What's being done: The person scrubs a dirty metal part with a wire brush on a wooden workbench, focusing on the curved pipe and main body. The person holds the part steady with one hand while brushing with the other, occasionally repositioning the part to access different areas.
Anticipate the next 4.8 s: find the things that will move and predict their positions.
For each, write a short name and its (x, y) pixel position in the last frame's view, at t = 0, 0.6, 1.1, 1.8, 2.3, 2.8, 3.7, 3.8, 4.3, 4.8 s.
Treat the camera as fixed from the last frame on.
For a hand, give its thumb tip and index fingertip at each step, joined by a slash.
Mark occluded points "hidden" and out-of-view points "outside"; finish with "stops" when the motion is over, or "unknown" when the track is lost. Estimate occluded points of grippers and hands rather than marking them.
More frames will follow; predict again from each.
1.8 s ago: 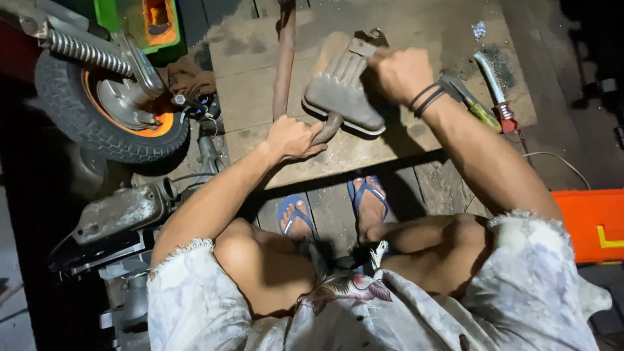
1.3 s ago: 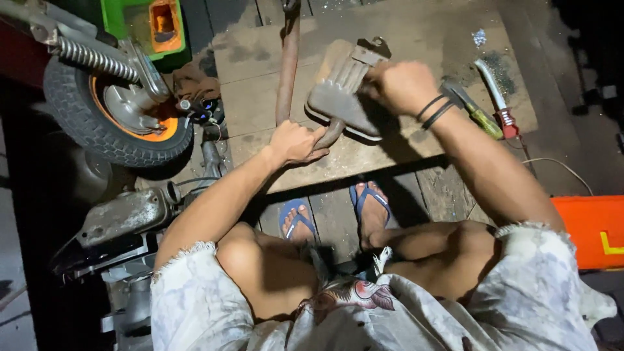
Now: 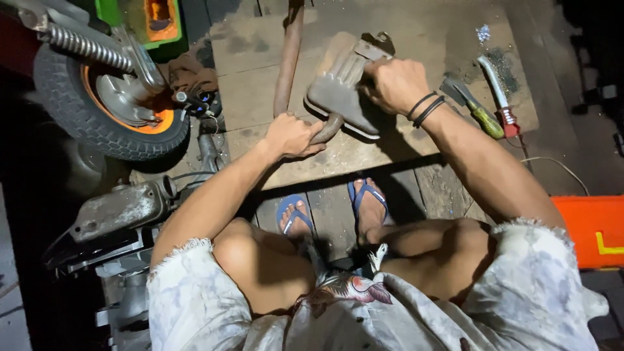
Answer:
right hand: (372, 81)/(379, 84) (363, 83)/(378, 81) (378, 66)/(392, 63) (369, 90)/(370, 81) (375, 81)/(380, 72) (373, 63)/(389, 60) (362, 86)/(368, 84) (376, 67)/(384, 63) (368, 89)/(371, 87) (365, 97)/(369, 93)

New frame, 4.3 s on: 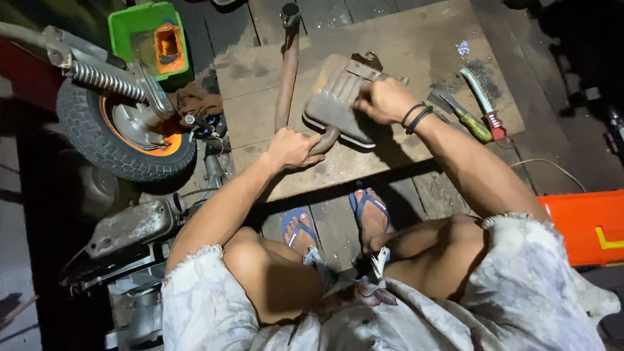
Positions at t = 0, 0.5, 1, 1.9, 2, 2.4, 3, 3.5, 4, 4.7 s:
small piece of sandpaper: hidden hidden hidden (401, 72) (407, 73) (378, 70) hidden hidden hidden (366, 75)
left hand: (321, 160)/(312, 144) (324, 160)/(312, 145) (323, 159)/(315, 139) (335, 168)/(322, 146) (336, 169)/(324, 146) (326, 164)/(325, 139) (321, 158)/(312, 140) (319, 159)/(308, 145) (321, 156)/(315, 138) (320, 156)/(311, 139)
right hand: (362, 103)/(364, 102) (360, 111)/(363, 107) (379, 84)/(385, 81) (398, 72)/(405, 72) (407, 78)/(410, 75) (372, 79)/(385, 68) (366, 86)/(370, 88) (357, 106)/(361, 98) (366, 84)/(370, 85) (365, 77)/(376, 75)

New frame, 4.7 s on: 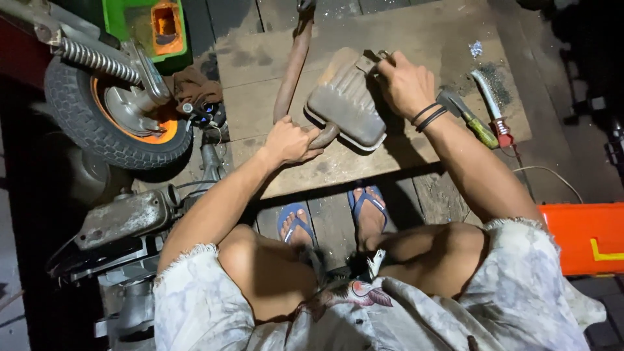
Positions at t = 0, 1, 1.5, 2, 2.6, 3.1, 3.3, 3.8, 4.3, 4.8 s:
right hand: (375, 73)/(386, 71) (369, 78)/(379, 79) (359, 90)/(361, 96) (363, 88)/(371, 82) (368, 86)/(374, 80) (372, 84)/(380, 79) (361, 99)/(366, 95) (356, 101)/(365, 97) (362, 86)/(372, 87) (369, 82)/(374, 75)

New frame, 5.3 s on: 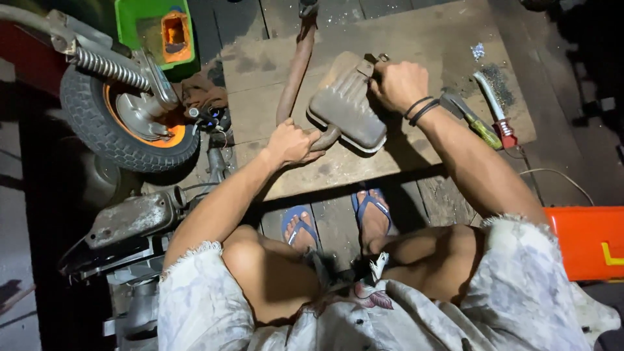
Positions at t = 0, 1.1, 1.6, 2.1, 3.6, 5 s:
right hand: (368, 86)/(376, 82) (360, 72)/(367, 74) (361, 70)/(371, 76) (354, 97)/(356, 93) (362, 85)/(374, 92) (344, 91)/(362, 97)

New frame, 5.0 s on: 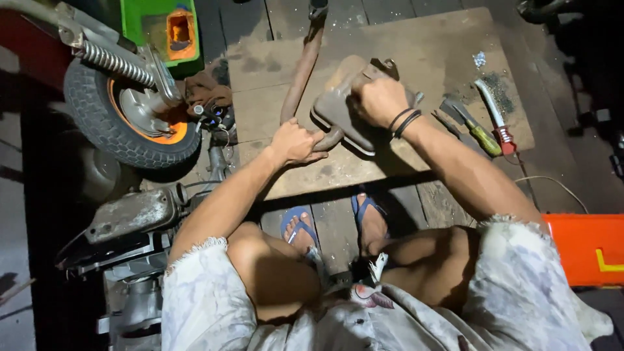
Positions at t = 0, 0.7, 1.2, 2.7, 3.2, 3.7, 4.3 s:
small piece of sandpaper: hidden hidden hidden hidden hidden (386, 69) (443, 102)
left hand: (327, 156)/(316, 139) (326, 157)/(316, 141) (323, 158)/(314, 141) (324, 156)/(314, 142) (327, 156)/(318, 140) (329, 159)/(322, 138) (315, 128)/(306, 117)
right hand: (350, 97)/(367, 102) (375, 87)/(366, 82) (371, 84)/(376, 80) (352, 120)/(351, 112) (348, 112)/(357, 111) (383, 72)/(381, 67) (440, 109)/(443, 102)

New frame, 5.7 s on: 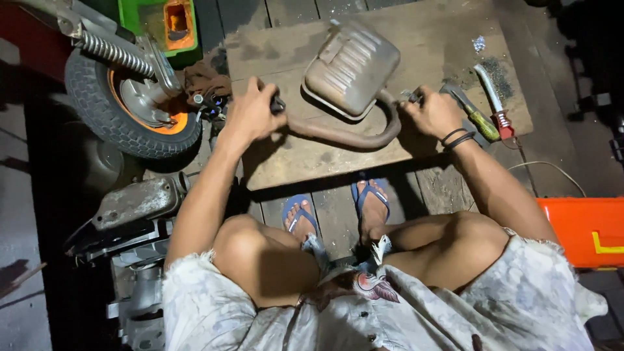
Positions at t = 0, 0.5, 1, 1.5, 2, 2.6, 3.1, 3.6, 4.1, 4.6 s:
rusty metal muffler with curved pipe: (350, 76) (331, 76) (330, 83) (328, 82) (325, 80) stops
small piece of sandpaper: (411, 97) (414, 94) (456, 41) (355, 87) (350, 89) (352, 90) (352, 93) (350, 96) (348, 92) (344, 91)
left hand: (288, 119)/(277, 91) (319, 115)/(317, 84) (314, 106)/(323, 102) (306, 101)/(315, 102) (307, 97)/(312, 97) (321, 102)/(308, 95) (304, 93)/(310, 95) (300, 94)/(311, 94) (303, 91)/(311, 93) (301, 96)/(309, 94)
right hand: (402, 102)/(421, 104) (402, 100)/(421, 88) (459, 45)/(452, 40) (360, 86)/(360, 76) (355, 89)/(362, 86) (356, 87)/(363, 83) (354, 92)/(362, 87) (351, 98)/(377, 105) (355, 97)/(350, 87) (347, 97)/(348, 89)

